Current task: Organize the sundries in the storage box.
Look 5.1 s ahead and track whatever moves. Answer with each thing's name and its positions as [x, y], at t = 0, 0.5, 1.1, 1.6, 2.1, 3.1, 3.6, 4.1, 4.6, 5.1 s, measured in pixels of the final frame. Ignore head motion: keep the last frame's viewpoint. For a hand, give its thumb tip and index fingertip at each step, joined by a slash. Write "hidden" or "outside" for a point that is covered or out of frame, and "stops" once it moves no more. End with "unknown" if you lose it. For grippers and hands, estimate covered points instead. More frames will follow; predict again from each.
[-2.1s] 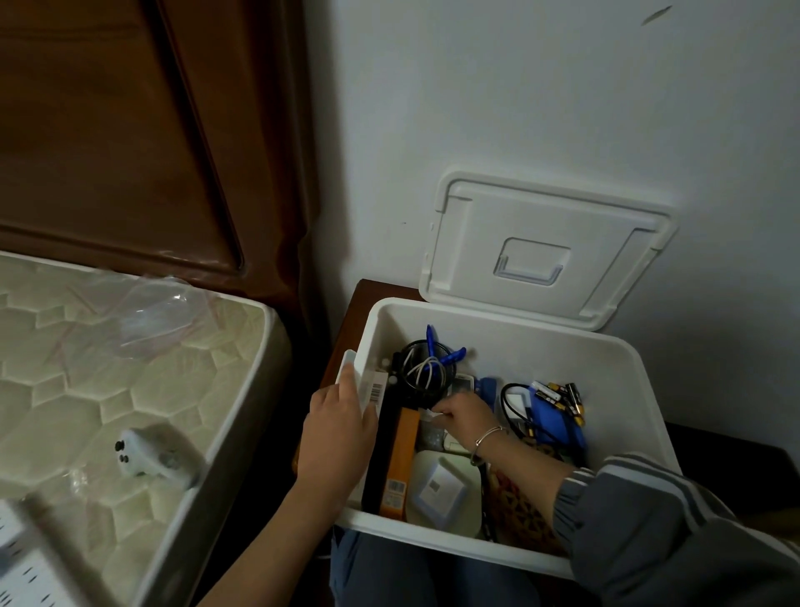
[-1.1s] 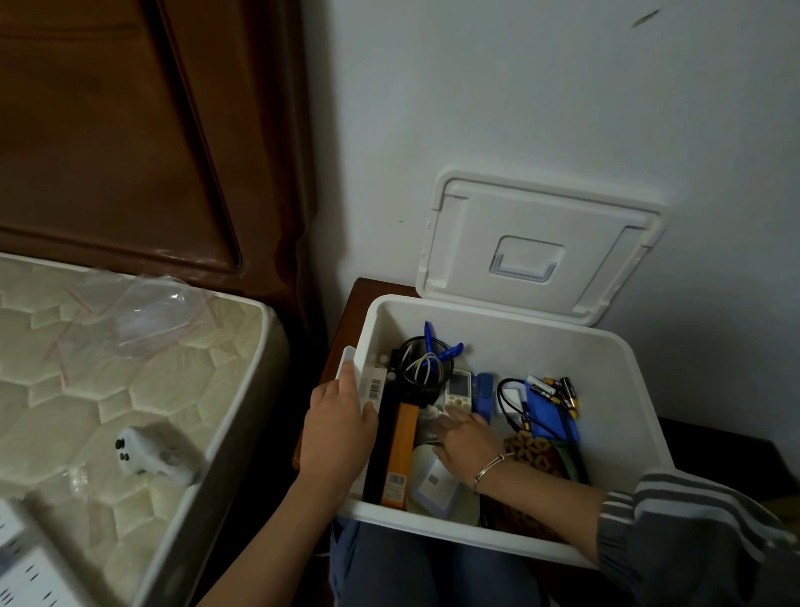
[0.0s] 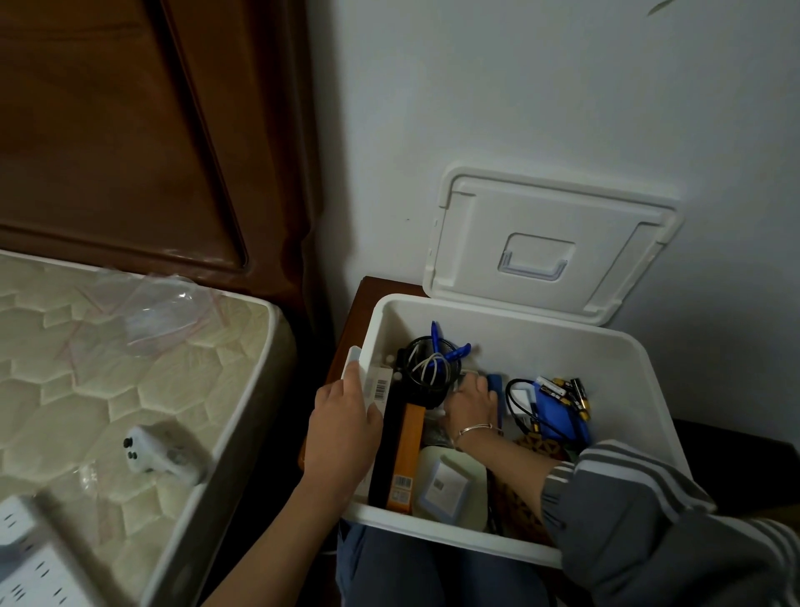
small clear packets with white labels: [434, 428] [443, 415] [453, 417] [447, 437] [388, 385] [384, 388] [439, 410] [449, 424] [432, 416] [451, 415]
left hand: [372, 396]/[354, 353] [372, 397]/[353, 355] [450, 404]/[460, 420] [447, 431]/[457, 429] [385, 379]/[393, 371] [382, 385]/[388, 378] [437, 405]/[444, 408] [457, 426]/[462, 423] [431, 408]/[443, 412] [366, 399]/[349, 373]
right hand: [448, 408]/[452, 394] [456, 412]/[463, 420] [471, 401]/[472, 402] [475, 420]/[462, 414] [504, 416]/[514, 429] [478, 404]/[496, 418] [452, 387]/[446, 384] [461, 394]/[458, 401] [442, 421]/[444, 424] [463, 418]/[465, 425]

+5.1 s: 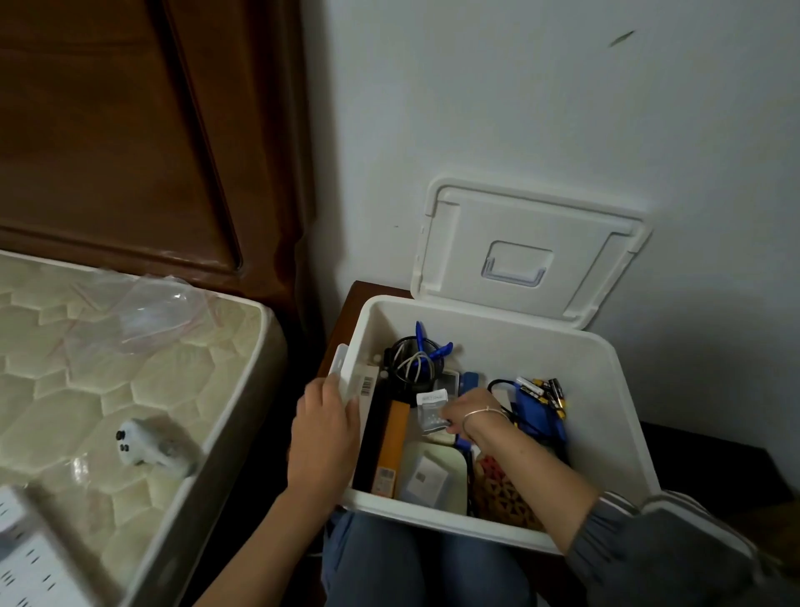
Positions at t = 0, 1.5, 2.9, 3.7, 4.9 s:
small clear packets with white labels: [432, 411] [417, 423] stops
small white and light blue box: [426, 481] [426, 481] [416, 471] [576, 367] [646, 354]
left hand: [351, 391]/[336, 367] [357, 393]/[340, 374] [356, 399]/[340, 379] [470, 427]/[480, 398] [562, 430]/[540, 420]
right hand: [445, 414]/[446, 420] [433, 416]/[430, 422] [416, 492]/[418, 457] [564, 369]/[574, 365] [643, 356]/[656, 353]

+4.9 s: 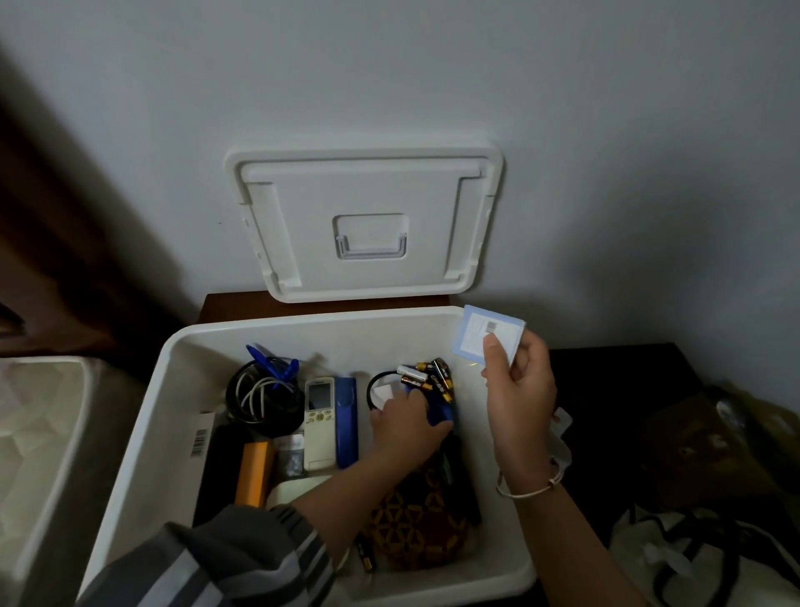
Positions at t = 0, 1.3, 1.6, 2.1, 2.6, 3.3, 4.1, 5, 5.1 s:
small white and light blue box: [489, 337] [483, 338] [480, 338] [479, 338] [410, 392] [413, 398] stops
black comb: [462, 478] [468, 481] [466, 478] [403, 414] [284, 453] [284, 443] [251, 435] stops
green tube: hidden hidden hidden [417, 452] [308, 459] [312, 449] [280, 436] stops
round patterned wooden trivet: [416, 511] [400, 490] [402, 491] [417, 499] stops
left hand: [450, 418]/[427, 411] [470, 453]/[437, 436] [460, 452]/[454, 463] [425, 440]/[423, 433] [306, 452]/[320, 443] [303, 451]/[311, 443] [271, 435]/[280, 427] stops
right hand: [493, 334]/[505, 327] [486, 335]/[497, 331] [483, 335]/[494, 331] [482, 336]/[493, 329] [420, 388]/[426, 390] [327, 440]/[327, 442] [339, 494]/[362, 475] [351, 457]/[369, 448] [355, 445]/[357, 446]

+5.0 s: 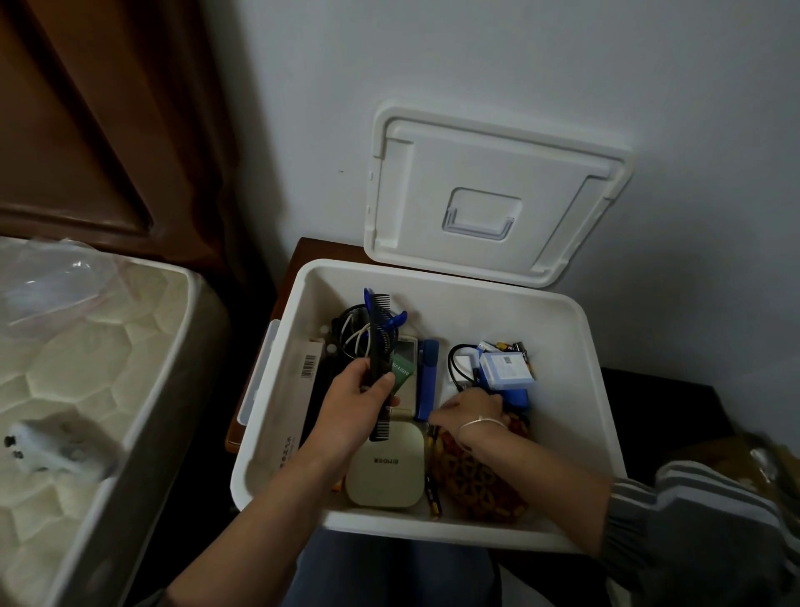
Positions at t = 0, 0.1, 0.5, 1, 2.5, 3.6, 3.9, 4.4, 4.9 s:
black comb: [380, 367] [380, 366] [379, 365] [378, 365] [399, 378] [387, 496] [388, 509] stops
green tube: [399, 372] [398, 371] [399, 371] [400, 371] [423, 393] [518, 375] [512, 373] [517, 368] [598, 351]
bunch of black and gold batteries: [432, 486] [432, 486] [432, 490] [433, 493] [505, 414] [556, 366] [550, 364] [559, 364] [644, 380]
left hand: [388, 370]/[395, 365] [387, 370]/[394, 364] [389, 369]/[395, 363] [388, 369]/[395, 363] [412, 393]/[424, 392] [382, 480]/[370, 474] [369, 494]/[360, 504] [383, 489]/[364, 502] [473, 419]/[466, 418]
right hand: [429, 413]/[441, 409] [439, 401]/[439, 403] [437, 453]/[426, 464] [437, 488]/[430, 478] [485, 394]/[481, 396] [535, 344]/[531, 346] [527, 343]/[521, 351] [536, 342]/[531, 345] [633, 344]/[630, 345]

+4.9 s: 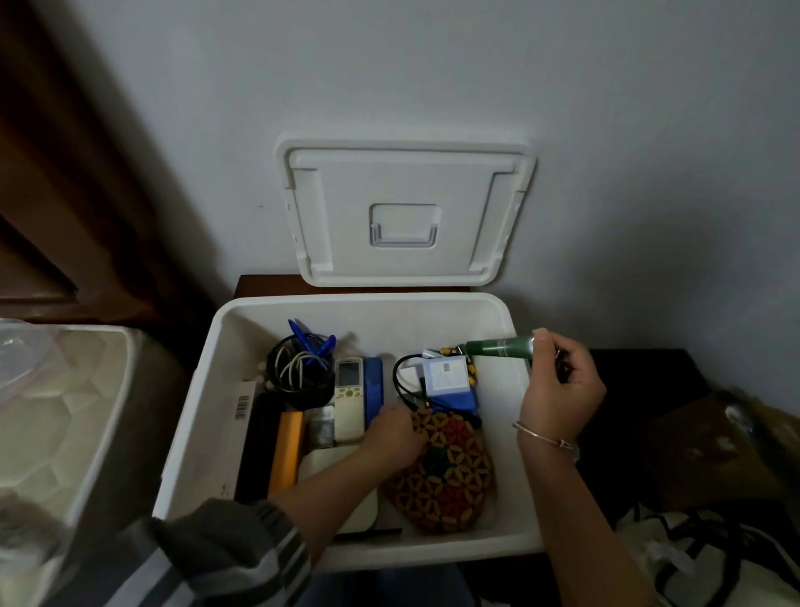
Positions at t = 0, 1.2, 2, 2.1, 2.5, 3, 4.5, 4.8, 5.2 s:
small white and light blue box: [446, 375] [454, 374] [324, 421] [321, 420] [319, 417] [324, 413] hidden hidden hidden
green tube: [499, 348] [502, 341] [433, 395] [420, 402] [393, 399] stops
bunch of black and gold batteries: [561, 365] [560, 357] [473, 370] [451, 368] [399, 358] [425, 348] [544, 377] stops
left hand: [423, 430]/[418, 430] [452, 392]/[446, 353] [343, 440]/[318, 393] [341, 439]/[315, 393] [341, 434]/[318, 393] [344, 431]/[319, 384] [450, 389]/[430, 382] [466, 396]/[438, 393] [470, 399]/[441, 398]
right hand: [542, 333]/[540, 334] [540, 327]/[542, 327] [444, 360]/[444, 368] [424, 361]/[428, 372] [382, 364]/[395, 376] [410, 343]/[401, 354] [532, 345]/[520, 346] stops

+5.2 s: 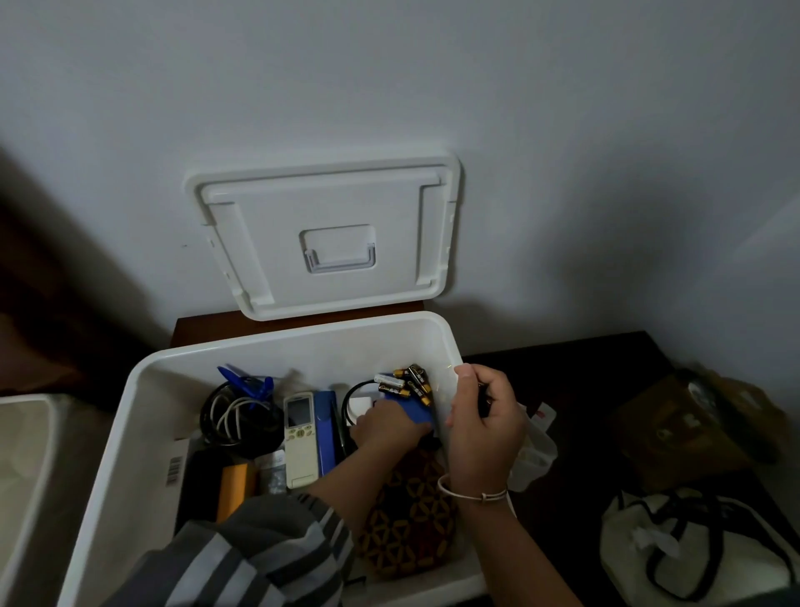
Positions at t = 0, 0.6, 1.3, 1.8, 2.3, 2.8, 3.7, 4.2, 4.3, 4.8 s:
bunch of black and gold batteries: [484, 398] [485, 398] [397, 380] [402, 372] [404, 374] [360, 395] [260, 526] [262, 537] [267, 537] [248, 551]
bunch of black, gold and white batteries: [406, 384] [412, 383] [281, 453] [266, 432] [267, 430] [280, 452] [237, 588] [222, 603] [228, 592] outside
left hand: [426, 421]/[399, 423] [402, 385]/[392, 376] [304, 427]/[313, 440] [292, 420]/[306, 430] [295, 420]/[307, 431] [288, 414]/[309, 422] [236, 497]/[290, 485] [223, 508]/[277, 507] stops
right hand: [467, 368]/[457, 368] [467, 367]/[458, 368] [396, 392]/[400, 390] [408, 385]/[413, 360] [411, 388]/[413, 368] [351, 408]/[361, 419] [222, 526]/[231, 514] [227, 521]/[239, 511] [230, 512]/[231, 515] [221, 566]/[233, 570]

